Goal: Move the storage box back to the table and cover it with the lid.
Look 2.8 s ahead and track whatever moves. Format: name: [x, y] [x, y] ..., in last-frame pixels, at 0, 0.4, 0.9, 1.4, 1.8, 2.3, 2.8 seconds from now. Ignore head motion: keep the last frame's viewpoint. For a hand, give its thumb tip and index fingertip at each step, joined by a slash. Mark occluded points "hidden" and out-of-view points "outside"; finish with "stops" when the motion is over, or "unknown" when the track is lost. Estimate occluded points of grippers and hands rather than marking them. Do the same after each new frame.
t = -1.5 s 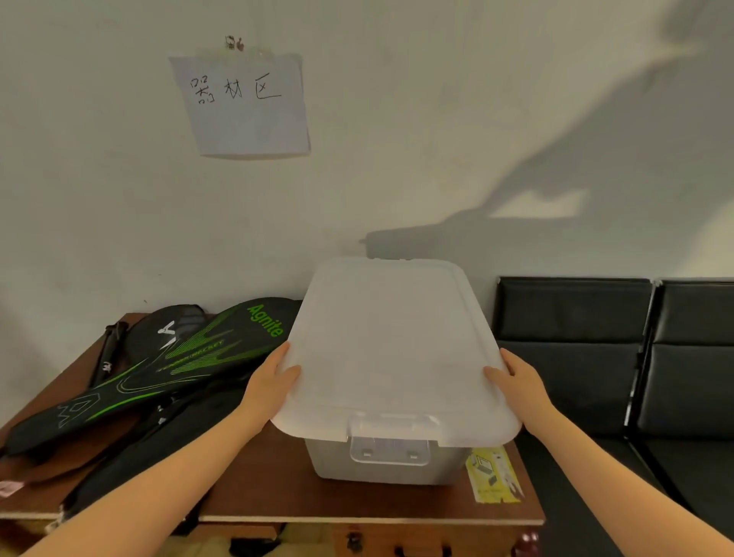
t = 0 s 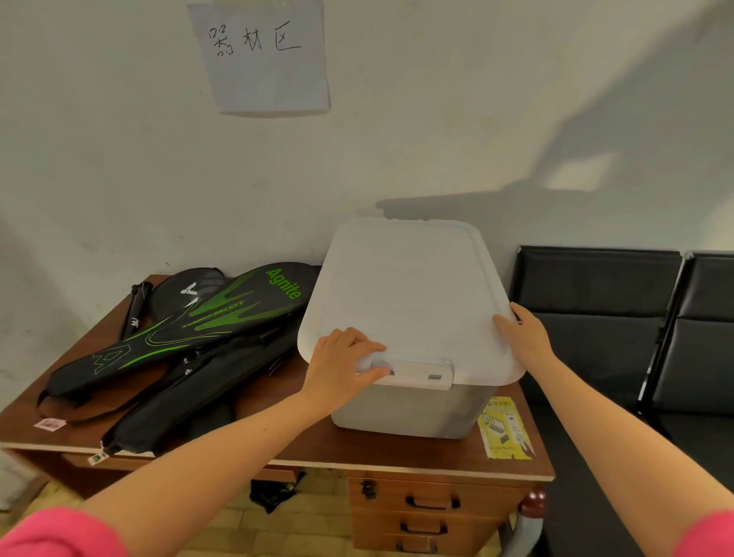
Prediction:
white plastic box lid: [407, 299] [408, 298] [411, 303] [408, 299] [393, 292] [393, 296] [392, 302]
left hand: [390, 365]/[385, 343] [389, 354]/[383, 345] [374, 294]/[371, 292] [346, 257]/[333, 248] [330, 258]/[317, 252] stops
right hand: [494, 316]/[511, 304] [495, 316]/[510, 304] [484, 296]/[494, 286] [432, 221]/[425, 215] [397, 224]/[394, 228] [399, 225]/[400, 227] [401, 220]/[397, 221]

